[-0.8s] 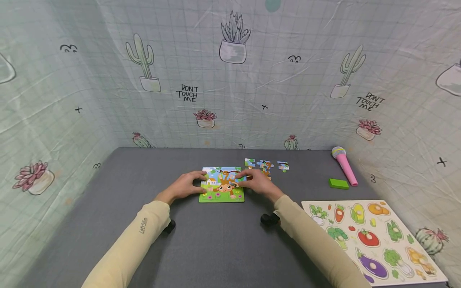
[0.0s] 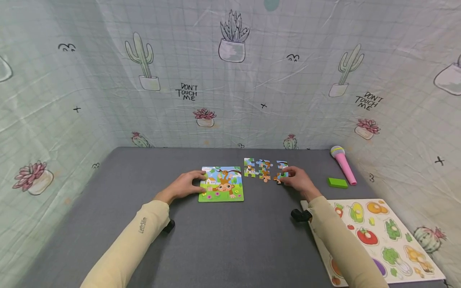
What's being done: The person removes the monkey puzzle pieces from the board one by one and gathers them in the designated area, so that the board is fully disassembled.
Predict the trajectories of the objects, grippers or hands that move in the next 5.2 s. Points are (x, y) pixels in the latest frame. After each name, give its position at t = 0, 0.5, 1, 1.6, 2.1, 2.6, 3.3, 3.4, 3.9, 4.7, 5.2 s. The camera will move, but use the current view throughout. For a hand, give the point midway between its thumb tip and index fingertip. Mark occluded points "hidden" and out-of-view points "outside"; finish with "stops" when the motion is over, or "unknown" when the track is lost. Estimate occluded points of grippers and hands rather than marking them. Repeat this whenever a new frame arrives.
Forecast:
right hand: (280, 176) (280, 176) (281, 178) (283, 178) (250, 175) (212, 187) (205, 193) stops

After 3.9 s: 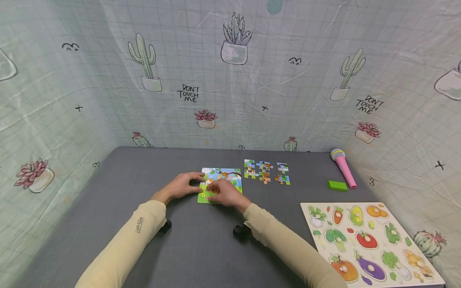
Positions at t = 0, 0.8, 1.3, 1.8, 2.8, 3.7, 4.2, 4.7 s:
green jigsaw corner piece with flowers: (206, 194) (207, 195) (207, 195) (207, 195) (209, 193) (255, 187) (251, 186) (250, 186)
right hand: (205, 195) (205, 197) (205, 196) (204, 198) (206, 194) (253, 185) (250, 186) (250, 188)

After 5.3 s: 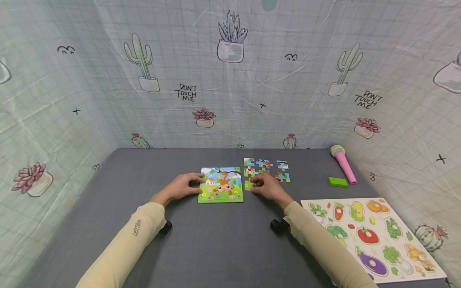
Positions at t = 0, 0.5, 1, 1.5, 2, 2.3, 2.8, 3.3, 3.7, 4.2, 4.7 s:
green and orange jigsaw edge piece: (220, 194) (220, 194) (220, 194) (220, 194) (219, 194) (219, 193) (219, 191) (219, 191) (220, 192) (221, 193) (235, 188)
right hand: (249, 186) (249, 186) (233, 184) (221, 192) (221, 195) (221, 195) (220, 196) (221, 195) (222, 195) (222, 193) (234, 189)

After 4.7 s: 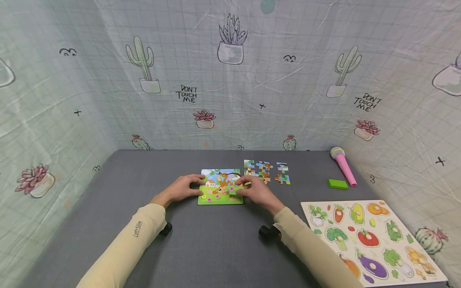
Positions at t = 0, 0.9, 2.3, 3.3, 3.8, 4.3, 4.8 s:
green and orange jigsaw edge piece: (235, 190) (271, 186) (265, 189) stops
right hand: (234, 190) (271, 185) (266, 191) (262, 189) (237, 191) (231, 197) (230, 198)

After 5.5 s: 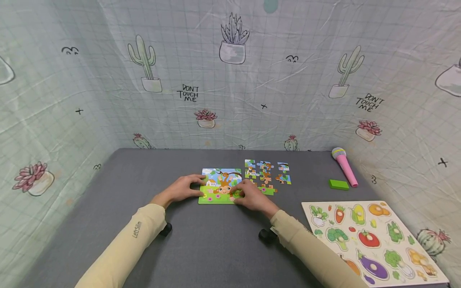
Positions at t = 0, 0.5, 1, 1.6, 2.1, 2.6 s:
green jigsaw corner piece: (235, 195) (235, 193) (236, 193) (254, 185) (282, 184) hidden
right hand: (231, 199) (231, 198) (232, 195) (250, 188) (277, 184) unknown

